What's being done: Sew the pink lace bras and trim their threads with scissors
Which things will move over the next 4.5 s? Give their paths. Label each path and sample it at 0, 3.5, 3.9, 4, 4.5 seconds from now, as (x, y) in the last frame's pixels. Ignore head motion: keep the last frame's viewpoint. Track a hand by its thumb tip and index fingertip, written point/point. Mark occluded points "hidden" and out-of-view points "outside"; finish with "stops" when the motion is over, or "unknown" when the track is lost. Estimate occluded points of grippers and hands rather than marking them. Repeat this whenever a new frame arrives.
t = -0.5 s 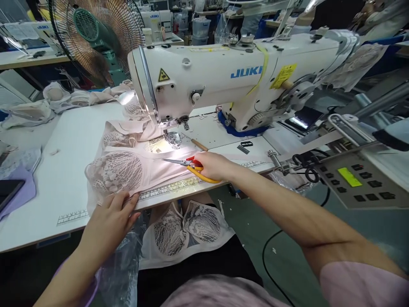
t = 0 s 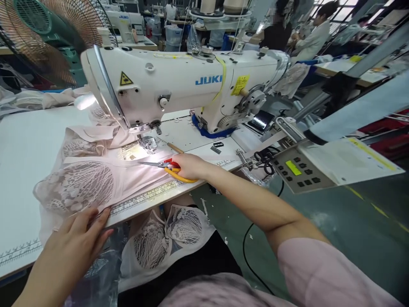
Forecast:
scissors with red and orange handles: (167, 166) (189, 140) (194, 144) stops
right hand: (174, 173)/(173, 170) (191, 146)/(190, 147) (172, 181)/(169, 183) (172, 181)/(171, 185) (172, 184)/(174, 188)

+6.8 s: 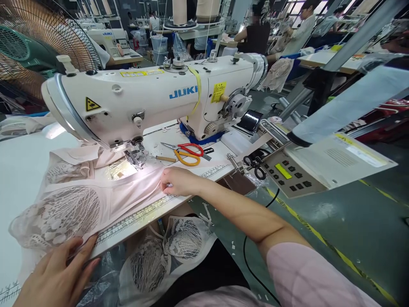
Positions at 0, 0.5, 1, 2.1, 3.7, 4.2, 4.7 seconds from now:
pink lace bra: (96, 205) (96, 208) (101, 206) (101, 208) (53, 238) outside outside
right hand: (166, 191)/(165, 194) (166, 184)/(165, 186) (131, 220)/(129, 222) (172, 190)/(167, 194) (146, 228)/(136, 214) outside outside

